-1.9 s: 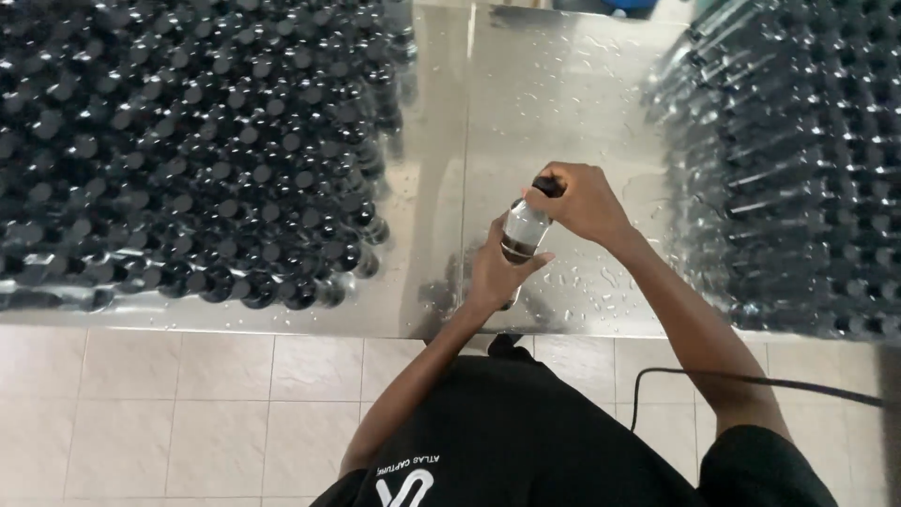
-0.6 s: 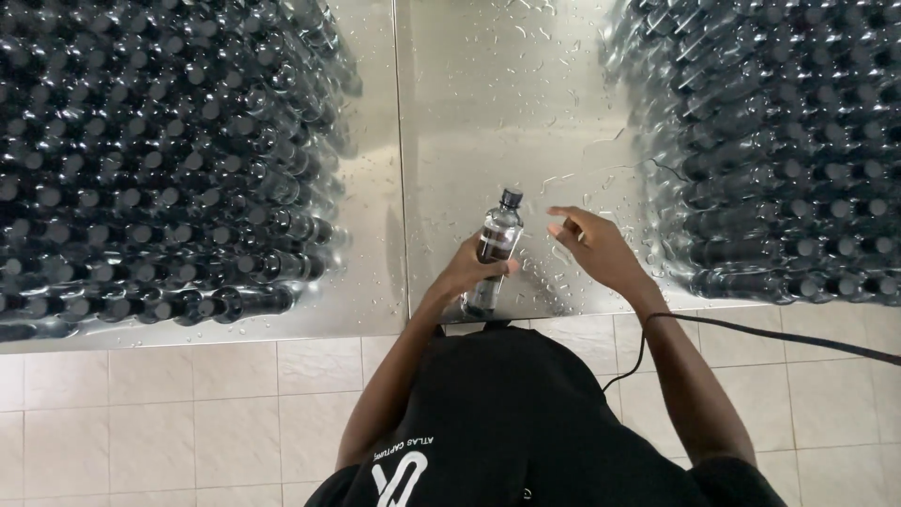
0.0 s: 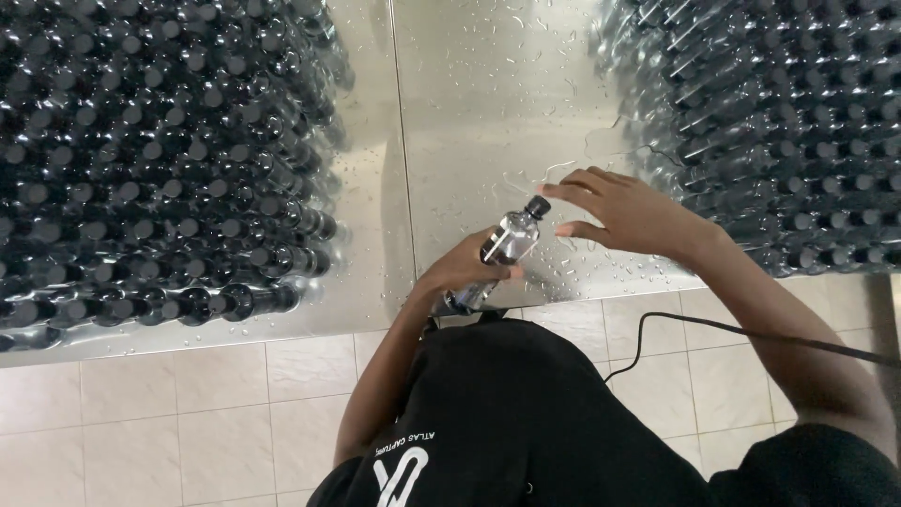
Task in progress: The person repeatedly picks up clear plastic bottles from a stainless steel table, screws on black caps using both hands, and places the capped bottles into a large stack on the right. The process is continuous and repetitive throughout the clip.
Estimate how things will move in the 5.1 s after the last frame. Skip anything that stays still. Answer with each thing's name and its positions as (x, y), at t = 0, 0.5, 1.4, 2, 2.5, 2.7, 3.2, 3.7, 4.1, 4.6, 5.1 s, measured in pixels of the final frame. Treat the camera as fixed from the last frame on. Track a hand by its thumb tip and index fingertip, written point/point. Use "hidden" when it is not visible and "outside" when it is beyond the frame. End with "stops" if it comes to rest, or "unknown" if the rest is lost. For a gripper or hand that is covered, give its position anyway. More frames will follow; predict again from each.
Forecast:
clear plastic bottle with black cap: (500, 253) (489, 246) (516, 279) (541, 298) (551, 251) (558, 226) (622, 88) (668, 8) hidden hidden hidden
clear plastic bottle with black cap: hidden hidden hidden hidden hidden hidden hidden hidden hidden (294, 41) (334, 127)
left hand: (513, 277)/(518, 245) (511, 252)/(507, 240) (536, 299)/(534, 276) (553, 320)/(560, 317) (571, 248)/(574, 242) (572, 221)/(581, 210) (547, 218)/(516, 171) (485, 303)/(448, 285) (474, 300)/(443, 270) (419, 305)/(390, 278) (401, 277)/(373, 250)
right hand: (557, 226)/(547, 193) (560, 224)/(556, 201) (572, 267)/(576, 240) (603, 296)/(608, 272) (594, 251)/(613, 262) (606, 214)/(610, 238) (649, 53)/(649, 56) outside outside (310, 59)/(309, 22) (338, 121)/(338, 104)

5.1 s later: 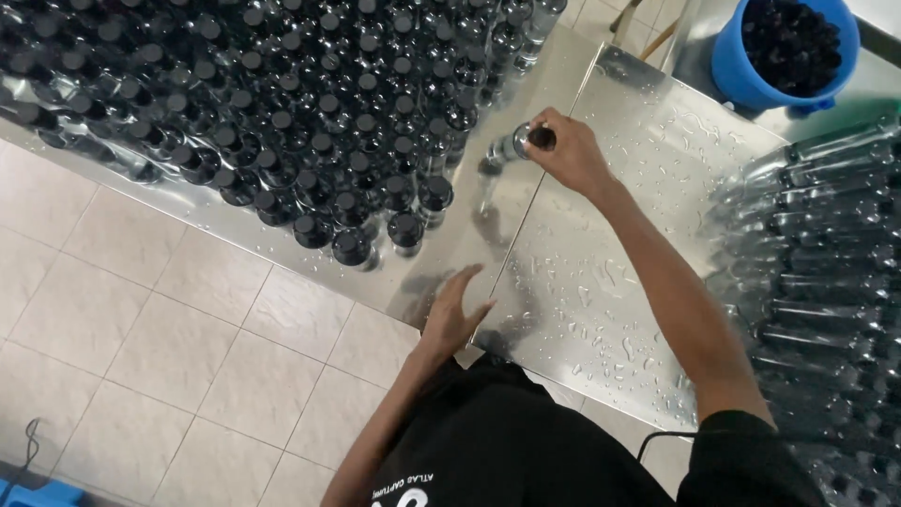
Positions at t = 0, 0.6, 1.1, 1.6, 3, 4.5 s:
clear plastic bottle with black cap: (515, 145) (608, 311) (613, 326) (629, 331) (617, 358) (699, 285)
left hand: (496, 303)/(482, 265) (629, 322)/(625, 319) (641, 334)/(631, 325) (657, 346)/(647, 335) (634, 393)/(634, 356) (670, 314)/(724, 277)
right hand: (526, 144)/(534, 130) (669, 281)/(665, 265) (675, 340)/(664, 333) (692, 332)/(680, 321) (681, 361)/(685, 376) (772, 284)/(749, 284)

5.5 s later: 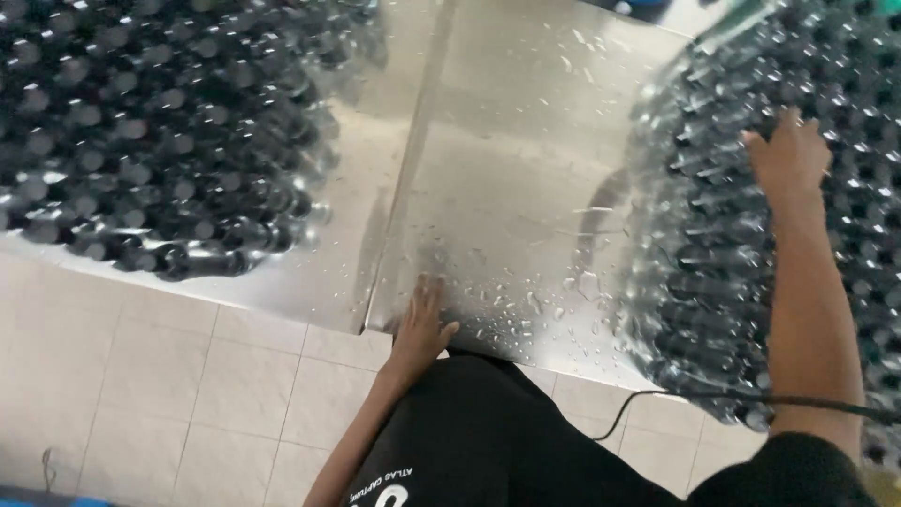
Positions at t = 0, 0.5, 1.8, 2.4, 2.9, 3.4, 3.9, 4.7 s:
clear plastic bottle with black cap: hidden hidden (454, 256) (493, 276) (505, 280) (510, 280) (487, 275) (485, 300)
left hand: (454, 326)/(439, 276) (392, 300)/(378, 268) (468, 298)/(483, 245) (515, 283)/(513, 283) (529, 285)/(524, 283) (528, 302)/(522, 288) (505, 289)/(501, 281) (493, 325)/(492, 308)
right hand: (746, 134)/(787, 112) (508, 168)/(506, 159) (459, 206)/(457, 178) (584, 288)/(569, 284) (571, 285)/(561, 282) (570, 290)/(563, 280) (567, 287)/(563, 271) (540, 283)/(542, 257)

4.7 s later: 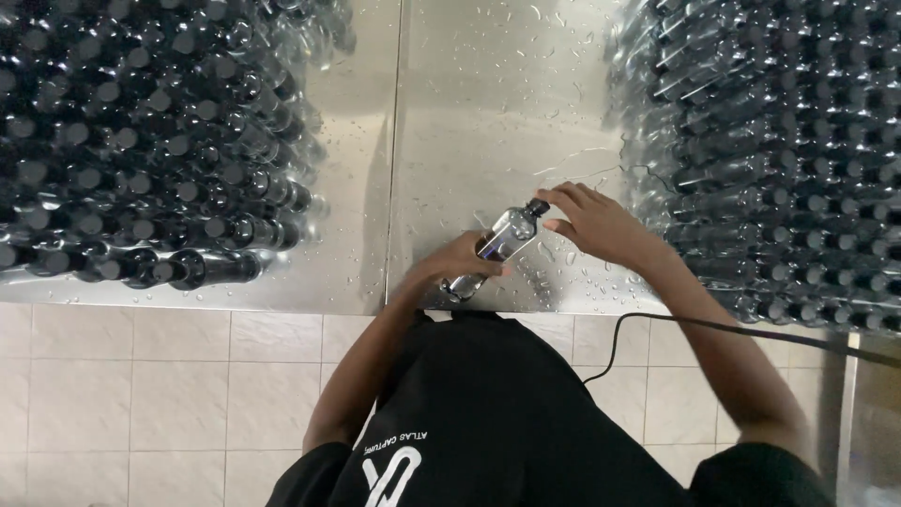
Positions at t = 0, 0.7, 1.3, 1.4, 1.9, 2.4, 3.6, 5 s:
clear plastic bottle with black cap: (496, 248) (515, 256) (553, 238) (543, 229) (598, 164) (697, 97) hidden hidden
clear plastic bottle with black cap: hidden hidden hidden hidden hidden hidden outside (506, 232)
left hand: (508, 270)/(503, 256) (531, 286)/(516, 276) (550, 260)/(545, 249) (540, 233)/(552, 227) (582, 204)/(597, 148) (498, 240)/(489, 193) (393, 291)/(369, 264) (529, 241)/(525, 237)
right hand: (546, 218)/(543, 194) (573, 227)/(580, 221) (610, 215)/(617, 248) (597, 233)/(603, 253) (655, 145)/(652, 150) (713, 82)/(729, 75) outside (592, 224)/(574, 227)

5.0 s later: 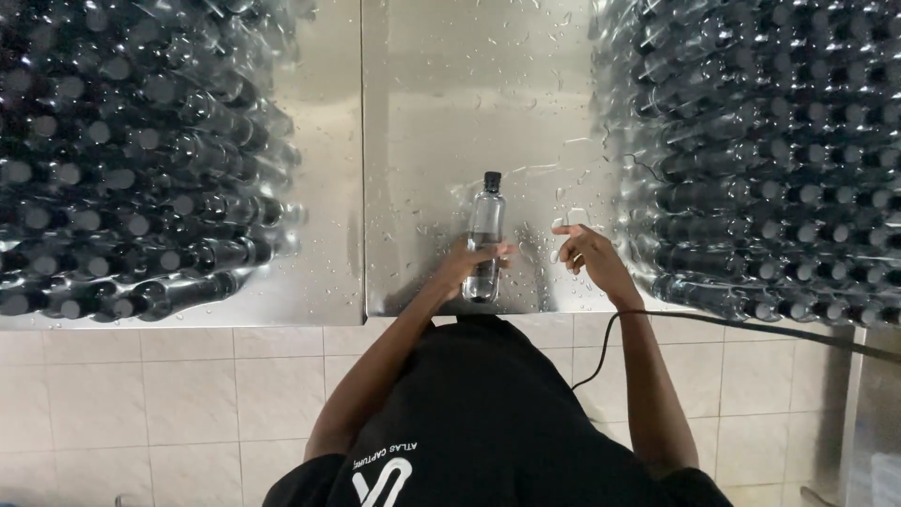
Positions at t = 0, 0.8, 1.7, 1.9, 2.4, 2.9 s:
clear plastic bottle with black cap: (484, 238) (500, 256) (463, 245) (474, 254) (492, 280) (520, 252)
left hand: (507, 248)/(505, 242) (510, 293)/(513, 256) (476, 269)/(473, 256) (483, 285)/(483, 263) (505, 315)/(504, 269) (522, 285)/(522, 251)
right hand: (571, 229)/(555, 230) (551, 226)/(541, 201) (538, 227)/(537, 188) (531, 219)/(516, 192) (551, 271)/(567, 242) (589, 248)/(592, 219)

